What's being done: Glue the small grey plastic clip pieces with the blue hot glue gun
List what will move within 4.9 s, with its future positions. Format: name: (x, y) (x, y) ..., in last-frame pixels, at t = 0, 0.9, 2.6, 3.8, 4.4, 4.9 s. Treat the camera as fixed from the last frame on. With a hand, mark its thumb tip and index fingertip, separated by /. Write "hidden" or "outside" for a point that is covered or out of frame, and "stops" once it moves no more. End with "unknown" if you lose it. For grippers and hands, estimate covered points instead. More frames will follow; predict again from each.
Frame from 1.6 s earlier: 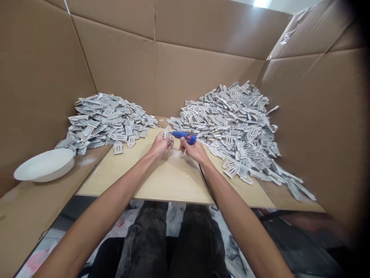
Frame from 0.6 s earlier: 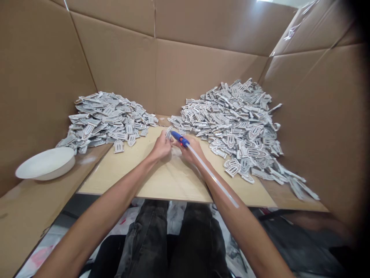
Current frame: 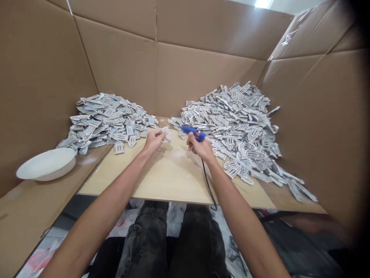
blue hot glue gun: (194, 133) (187, 136) (191, 135) (208, 141) (205, 130) (194, 133)
grey plastic clip piece: (166, 134) (169, 138) hidden (93, 91) stops
grey plastic clip piece: hidden hidden hidden hidden (186, 140) (178, 142)
right hand: (189, 130)/(188, 144) (180, 137)/(186, 151) (183, 134)/(190, 144) (202, 148)/(210, 145) (194, 135)/(195, 136) (183, 137)/(187, 139)

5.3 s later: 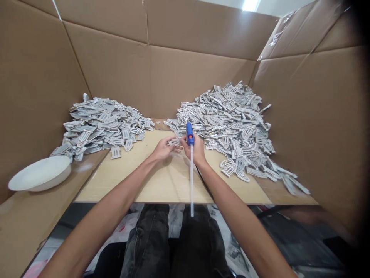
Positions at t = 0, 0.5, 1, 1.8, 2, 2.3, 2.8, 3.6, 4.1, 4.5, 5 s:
blue hot glue gun: (190, 133) (184, 135) (189, 136) (187, 132) (186, 135) (184, 136) (182, 138) (179, 141) (184, 134) (186, 135) (181, 139)
grey plastic clip piece: (175, 142) (174, 143) (174, 145) (174, 141) (169, 138) (167, 138) (168, 138) (166, 137) (166, 136) (166, 138) (167, 140)
left hand: (181, 144)/(179, 137) (179, 144)/(180, 141) (181, 145)/(182, 141) (179, 142)/(177, 143) (174, 145)/(173, 139) (171, 146)/(172, 138) (172, 145)/(172, 139) (172, 141)/(171, 142) (170, 140)/(168, 138) (167, 136)/(165, 139) (170, 136)/(168, 139)
right hand: (180, 139)/(184, 140) (177, 142)/(181, 143) (175, 140)/(185, 143) (180, 135)/(180, 137) (181, 134)/(179, 146) (180, 135)/(179, 151) (175, 138)/(180, 152) (171, 143)/(176, 151) (176, 137)/(182, 142) (179, 135)/(182, 147) (174, 139)/(179, 151)

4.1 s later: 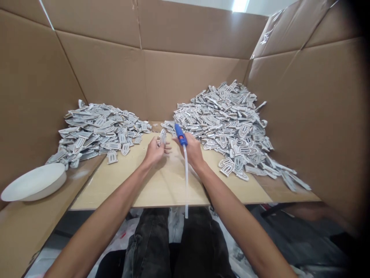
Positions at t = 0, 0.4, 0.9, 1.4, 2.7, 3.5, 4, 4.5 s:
blue hot glue gun: (180, 135) (182, 137) (177, 141) (178, 141) (185, 134) (199, 140) (197, 142) (186, 137)
left hand: (167, 142)/(164, 141) (163, 139)/(162, 141) (167, 138)/(164, 141) (166, 138)/(164, 141) (130, 107)/(124, 114) (173, 159)/(171, 155) (173, 151)/(171, 150) (174, 149)/(170, 146)
right hand: (172, 139)/(178, 144) (175, 136)/(179, 148) (170, 141)/(176, 153) (170, 142)/(177, 153) (179, 133)/(184, 143) (201, 146)/(200, 143) (198, 148)/(198, 144) (178, 145)/(181, 144)

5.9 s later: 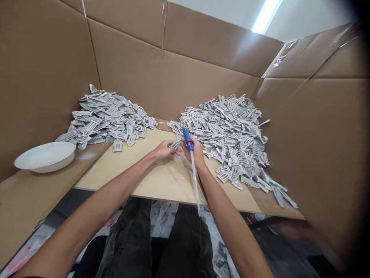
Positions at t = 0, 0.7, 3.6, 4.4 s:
grey plastic clip piece: (176, 144) (176, 145) (180, 149) (167, 136)
left hand: (180, 152)/(181, 148) (183, 147)/(180, 150) (132, 170)/(142, 180) (171, 136)/(170, 138)
right hand: (181, 143)/(185, 144) (180, 145)/(184, 147) (182, 142)/(189, 141) (183, 138)/(177, 150)

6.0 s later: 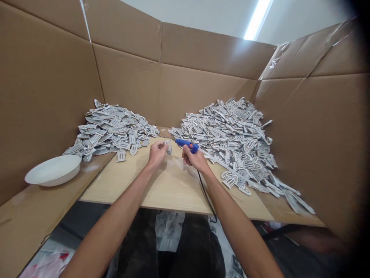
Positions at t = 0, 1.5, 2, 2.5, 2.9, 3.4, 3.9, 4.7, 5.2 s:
blue hot glue gun: (187, 145) (192, 142) (195, 143) (204, 151) (195, 149) (184, 152) (195, 143) (193, 145) (189, 144)
grey plastic clip piece: hidden hidden hidden hidden (185, 155) (177, 157) (181, 158) (175, 154) (173, 151)
right hand: (183, 143)/(183, 157) (187, 141)/(190, 152) (189, 141)/(190, 151) (204, 158)/(205, 155) (194, 156)/(193, 153) (180, 158)/(184, 156) (187, 149)/(189, 150) (186, 150)/(189, 152) (182, 150)/(185, 150)

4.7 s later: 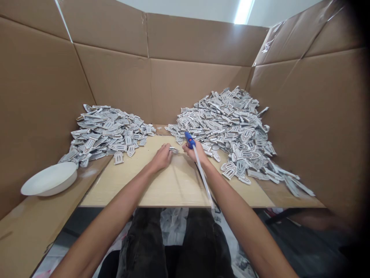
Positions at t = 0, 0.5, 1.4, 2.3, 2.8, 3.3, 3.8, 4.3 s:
blue hot glue gun: (190, 140) (185, 140) (180, 144) (178, 146) (179, 146) (177, 148) (181, 143) (179, 145)
grey plastic clip piece: (173, 151) (170, 148) (172, 151) (165, 144) (165, 143) (165, 143) (165, 143) (166, 147)
left hand: (172, 152)/(172, 152) (175, 151)/(172, 145) (177, 157)/(179, 148) (170, 148)/(168, 142) (171, 148)/(169, 140) unknown
right hand: (183, 146)/(186, 147) (179, 146)/(182, 146) (176, 151)/(181, 149) (172, 147)/(175, 155) (172, 148)/(179, 157) (169, 149)/(176, 155) (175, 144)/(181, 153) (173, 146)/(179, 157)

